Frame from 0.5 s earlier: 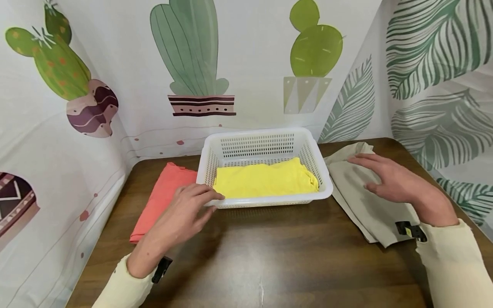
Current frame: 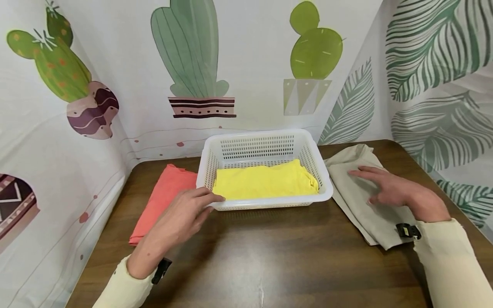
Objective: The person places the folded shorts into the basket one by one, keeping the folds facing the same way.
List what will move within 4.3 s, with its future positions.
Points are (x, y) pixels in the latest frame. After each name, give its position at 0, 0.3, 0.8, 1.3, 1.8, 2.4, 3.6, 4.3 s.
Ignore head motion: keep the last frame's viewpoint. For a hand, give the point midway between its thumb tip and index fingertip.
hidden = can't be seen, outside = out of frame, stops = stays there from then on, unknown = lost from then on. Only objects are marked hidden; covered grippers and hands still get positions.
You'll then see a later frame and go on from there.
folded khaki shorts: (373, 196) (373, 196) (372, 196) (372, 197) (372, 200) (374, 205) (377, 214) (376, 223)
right hand: (362, 189) (363, 192) (363, 192) (363, 192) (364, 195) (367, 200) (371, 209) (368, 216)

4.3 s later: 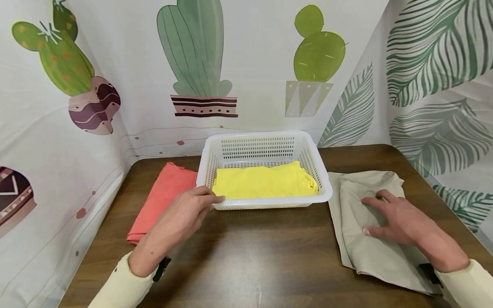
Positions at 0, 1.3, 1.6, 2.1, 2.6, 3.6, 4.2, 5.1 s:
folded khaki shorts: (377, 222) (364, 236) (360, 238) (351, 241) (328, 247) (297, 255) (287, 256) (275, 256)
right hand: (366, 218) (357, 228) (352, 229) (346, 233) (345, 248) (313, 259) (303, 261) (290, 269)

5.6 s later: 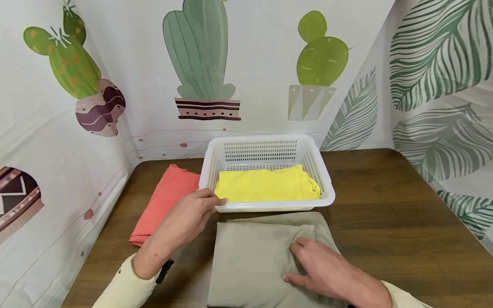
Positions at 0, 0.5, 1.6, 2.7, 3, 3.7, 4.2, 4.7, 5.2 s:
left hand: (222, 208) (220, 208) (222, 209) (219, 241) (219, 238) (223, 242) (223, 242) (224, 244) (226, 246)
right hand: (290, 271) (288, 268) (292, 266) (322, 246) (326, 240) (328, 237) (326, 244) (327, 242) (314, 244)

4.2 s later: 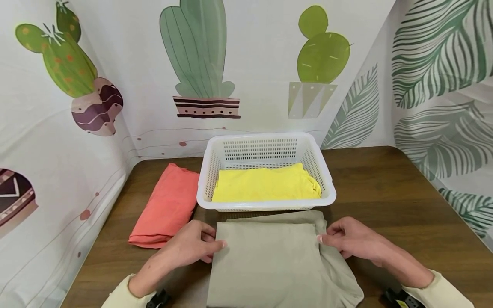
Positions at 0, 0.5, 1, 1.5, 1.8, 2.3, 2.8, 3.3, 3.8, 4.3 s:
left hand: (222, 242) (224, 244) (226, 247) (230, 248) (232, 248) (232, 244) (235, 251) stops
right hand: (327, 243) (328, 242) (315, 244) (311, 248) (308, 251) (309, 254) stops

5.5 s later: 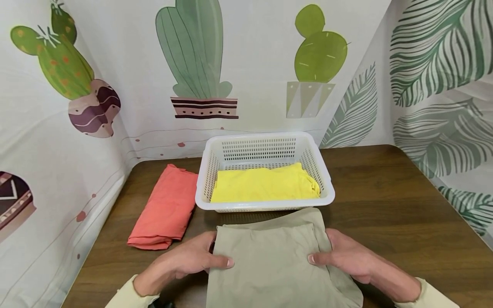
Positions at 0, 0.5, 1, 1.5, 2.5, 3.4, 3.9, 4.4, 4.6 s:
folded khaki shorts: (277, 261) (277, 262) (277, 263) (277, 262) (277, 253) (275, 227) (277, 213) (276, 198) (275, 192)
left hand: (236, 257) (235, 258) (234, 259) (233, 256) (226, 240) (223, 209) (226, 194) (226, 181) (226, 175)
right hand: (310, 256) (310, 256) (313, 257) (315, 254) (316, 240) (314, 215) (315, 198) (315, 184) (313, 177)

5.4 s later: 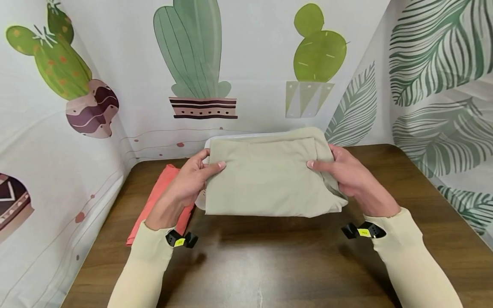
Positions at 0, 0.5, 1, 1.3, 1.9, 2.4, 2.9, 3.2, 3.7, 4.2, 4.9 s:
folded khaki shorts: (272, 175) (268, 165) (267, 160) (267, 162) (264, 165) (263, 168) (263, 168) (263, 169) stops
left hand: (225, 159) (222, 148) (222, 145) (222, 146) (223, 151) (223, 156) stops
right hand: (310, 159) (305, 149) (303, 146) (300, 147) (296, 152) (297, 154) stops

